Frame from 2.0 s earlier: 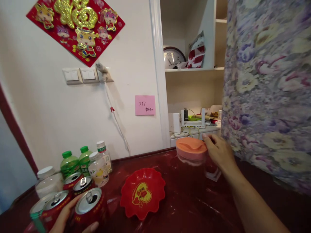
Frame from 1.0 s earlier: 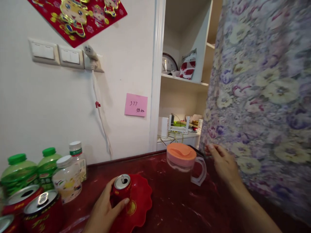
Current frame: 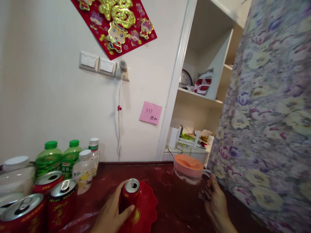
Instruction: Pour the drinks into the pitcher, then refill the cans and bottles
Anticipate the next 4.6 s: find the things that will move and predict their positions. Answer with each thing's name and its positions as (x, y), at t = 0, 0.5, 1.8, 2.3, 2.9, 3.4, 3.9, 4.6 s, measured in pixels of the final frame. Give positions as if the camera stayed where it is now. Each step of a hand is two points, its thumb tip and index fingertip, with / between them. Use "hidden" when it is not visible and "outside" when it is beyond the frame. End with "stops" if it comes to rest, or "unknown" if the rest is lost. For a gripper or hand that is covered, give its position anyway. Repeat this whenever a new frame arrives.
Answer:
clear pitcher with orange lid: (187, 185) (180, 173) (172, 190) (169, 190) (167, 191) stops
left hand: (130, 202)/(127, 182) (130, 207)/(127, 184) (133, 213)/(131, 185) stops
right hand: (211, 174)/(210, 187) (203, 156)/(201, 170) (186, 166)/(185, 169) (183, 168)/(182, 173) (180, 169)/(183, 179) (180, 169)/(183, 180) (179, 169)/(181, 178) (180, 169)/(183, 180)

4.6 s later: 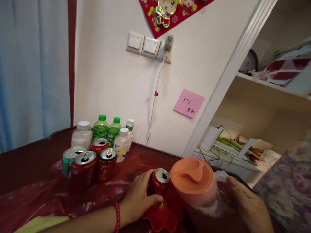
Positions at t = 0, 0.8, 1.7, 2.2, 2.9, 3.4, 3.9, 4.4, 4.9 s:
right hand: (226, 178)/(224, 191) (226, 178)/(229, 197) (225, 177)/(224, 193) (225, 177)/(224, 193) (224, 177)/(226, 195) (224, 177)/(226, 194) (224, 176)/(224, 193) (222, 177)/(220, 189) (222, 177)/(219, 191)

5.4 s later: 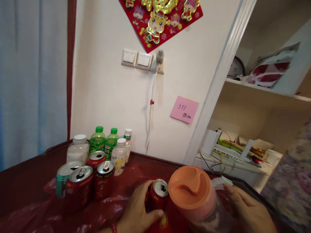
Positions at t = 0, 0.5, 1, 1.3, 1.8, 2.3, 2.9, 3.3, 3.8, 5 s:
right hand: (224, 185)/(222, 199) (224, 184)/(226, 201) (224, 184)/(230, 205) (224, 185)/(227, 203) stops

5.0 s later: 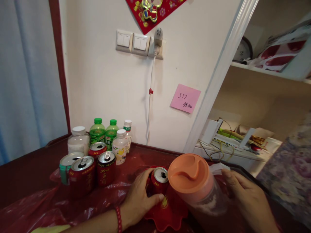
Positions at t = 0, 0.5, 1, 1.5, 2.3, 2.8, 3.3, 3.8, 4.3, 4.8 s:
right hand: (222, 170)/(224, 186) (222, 169)/(226, 188) (222, 169)/(227, 188) (221, 169)/(226, 189) (221, 169)/(227, 189) (220, 170)/(226, 189) (220, 169)/(226, 189) (221, 169)/(224, 187) (221, 169)/(227, 190) (220, 169)/(228, 191)

